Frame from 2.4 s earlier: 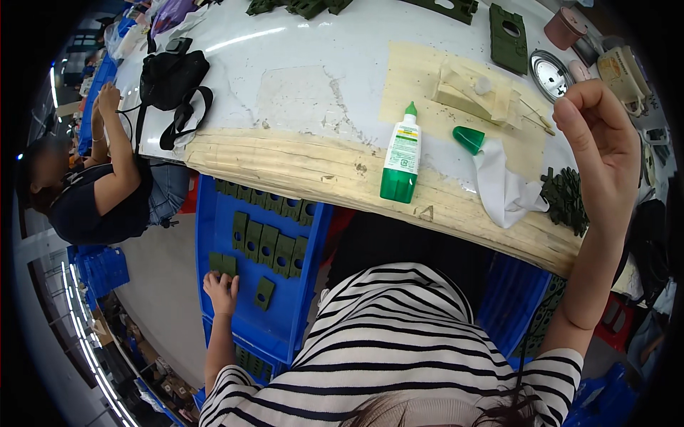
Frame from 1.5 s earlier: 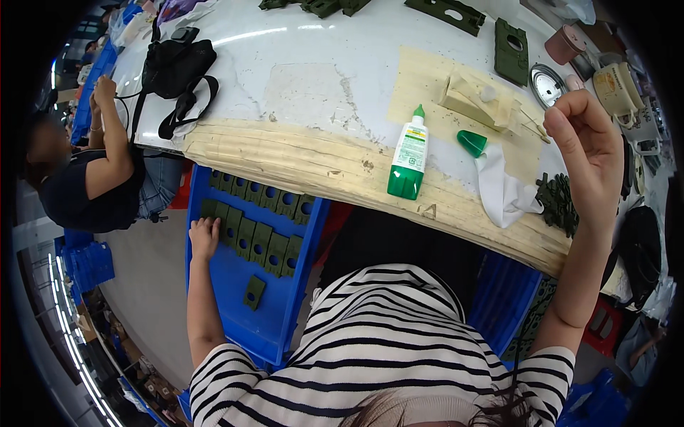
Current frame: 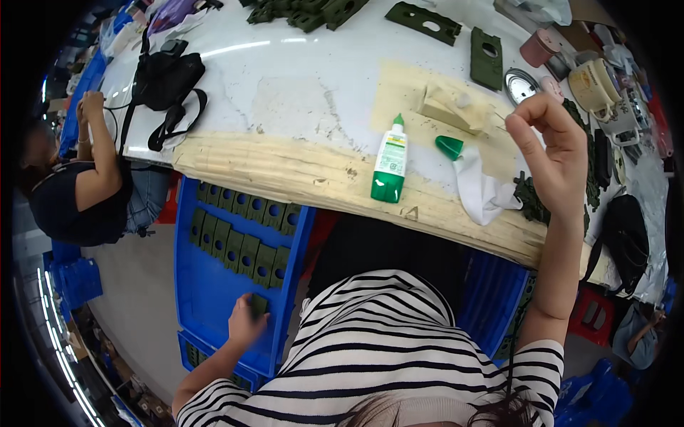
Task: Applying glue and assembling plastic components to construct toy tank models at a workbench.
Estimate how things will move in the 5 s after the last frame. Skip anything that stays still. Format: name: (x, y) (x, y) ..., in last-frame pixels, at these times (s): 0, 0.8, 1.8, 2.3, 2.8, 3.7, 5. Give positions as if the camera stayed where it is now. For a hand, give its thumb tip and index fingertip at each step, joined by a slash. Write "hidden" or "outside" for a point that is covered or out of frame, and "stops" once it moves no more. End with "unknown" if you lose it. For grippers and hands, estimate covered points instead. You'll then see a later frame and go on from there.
green toy tank hull: (423, 22) (423, 22) (495, 39) (434, 41) (406, 36) (459, 104) (458, 151)
white and green glue bottle: (390, 162) (390, 162) (390, 162) (390, 162) (387, 169) (622, 132) (562, 109)
green toy tank hull: (258, 306) (270, 317) hidden hidden hidden hidden hidden
left hand: (266, 315)/(248, 295) (266, 118)/(259, 114) (469, 39)/outside (441, 10)/outside outside (485, 94)/(484, 64) (490, 170)/(513, 124)
right hand: (510, 122)/(516, 125) (518, 120)/(524, 125) (528, 74)/(524, 62) (526, 89)/(523, 84) (404, 175)/(378, 152) (605, 140)/(589, 110) (547, 122)/(521, 102)

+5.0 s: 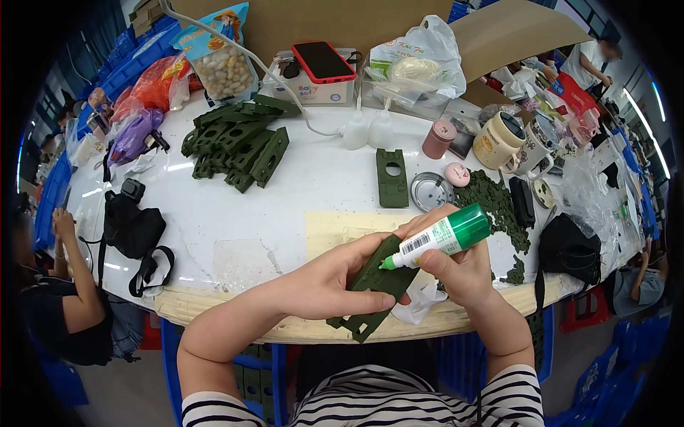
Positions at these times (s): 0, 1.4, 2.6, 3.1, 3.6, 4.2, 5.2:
green toy tank hull: (374, 286) (374, 287) (373, 284) (373, 285) (371, 264) (359, 206) hidden
white and green glue bottle: (440, 237) (440, 238) (443, 237) (442, 238) (475, 215) (451, 241) (436, 240)
left hand: (394, 302)/(413, 248) (392, 301)/(414, 249) (390, 304)/(411, 241) (390, 303)/(410, 240) (389, 277)/(399, 228) (365, 235)/(369, 182) unknown
right hand: (425, 261)/(412, 235) (423, 260)/(414, 236) (418, 261)/(413, 232) (418, 262)/(413, 232) (486, 220)/(452, 210) (437, 267)/(426, 232) (409, 262)/(413, 231)

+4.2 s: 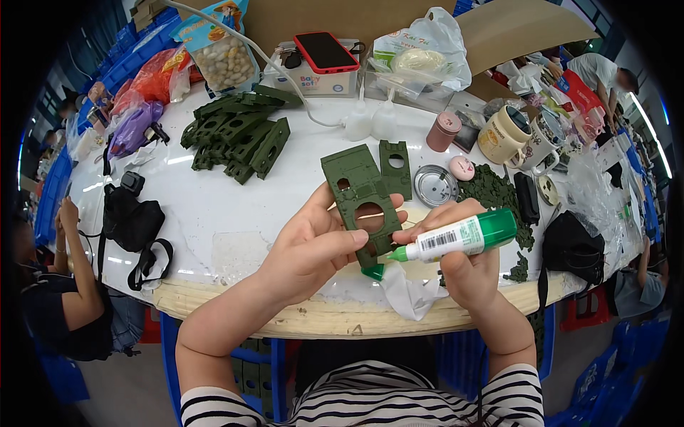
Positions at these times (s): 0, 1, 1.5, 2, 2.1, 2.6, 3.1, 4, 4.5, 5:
white and green glue bottle: (457, 236) (443, 235) (443, 235) (442, 235) (443, 235) (447, 235) (444, 235) (478, 217) (470, 219) (470, 219)
right hand: (441, 263)/(431, 226) (412, 257)/(416, 225) stops

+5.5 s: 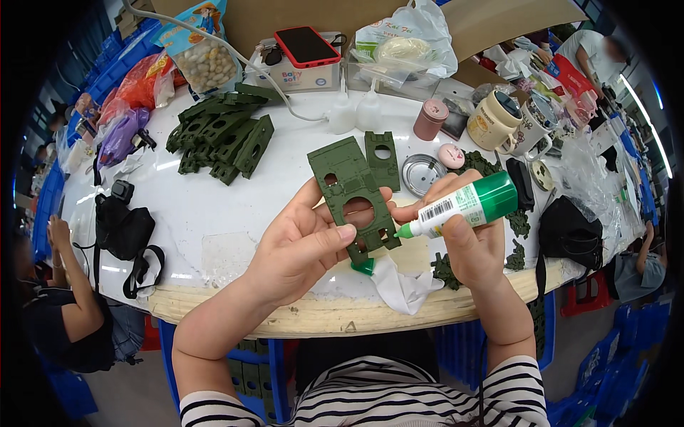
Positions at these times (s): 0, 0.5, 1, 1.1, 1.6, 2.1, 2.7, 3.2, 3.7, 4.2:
green toy tank hull: (352, 194) (350, 193) (349, 192) (348, 193) (239, 210) (265, 233) (267, 243) stops
white and green glue bottle: (463, 205) (457, 210) (457, 210) (468, 200) (477, 178) (469, 180) (477, 172) (483, 169) (481, 170) (488, 170)
left hand: (356, 225)/(361, 171) (356, 223)/(358, 169) (357, 224)/(359, 166) (356, 226)/(360, 169) (236, 229)/(240, 190) (253, 245)/(249, 226) outside outside outside outside
right hand: (455, 216)/(436, 199) (438, 226)/(431, 203) (443, 222)/(431, 203) (465, 204)/(440, 194) (484, 180)/(456, 163) (474, 179)/(444, 160) (505, 164)/(462, 160) (514, 168)/(469, 162) (511, 165)/(463, 162) (519, 165)/(474, 159)

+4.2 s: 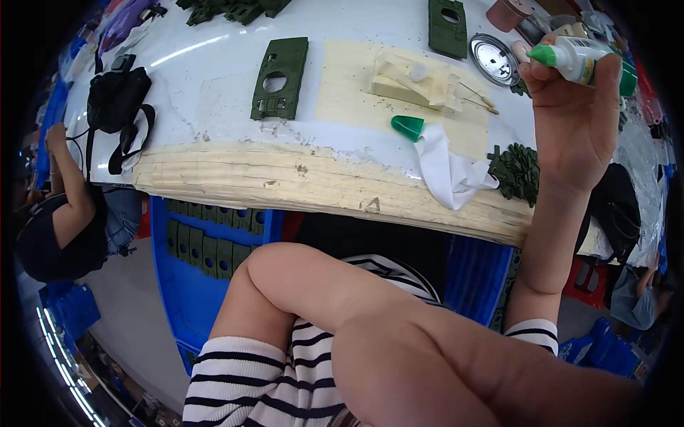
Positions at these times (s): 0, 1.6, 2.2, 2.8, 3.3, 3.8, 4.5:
white and green glue bottle: (584, 62) (561, 54) (565, 59) (563, 56) (567, 56) (560, 61) (555, 58)
right hand: (617, 78)/(572, 42) (583, 55)/(539, 30) (571, 52)/(530, 29) (576, 55)/(532, 35) (580, 49)/(537, 42) (560, 58)/(528, 39) (556, 58)/(528, 29)

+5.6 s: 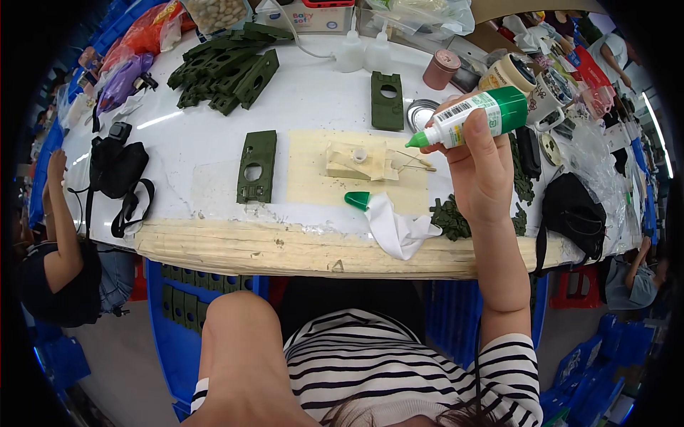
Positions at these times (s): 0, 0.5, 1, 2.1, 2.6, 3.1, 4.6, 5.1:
right hand: (477, 114)/(446, 102) (475, 116)/(446, 105) (464, 123)/(443, 110) (480, 117)/(450, 111) (476, 115)/(447, 110) (478, 116)/(453, 109) (483, 109)/(450, 102) (475, 111)/(450, 98)

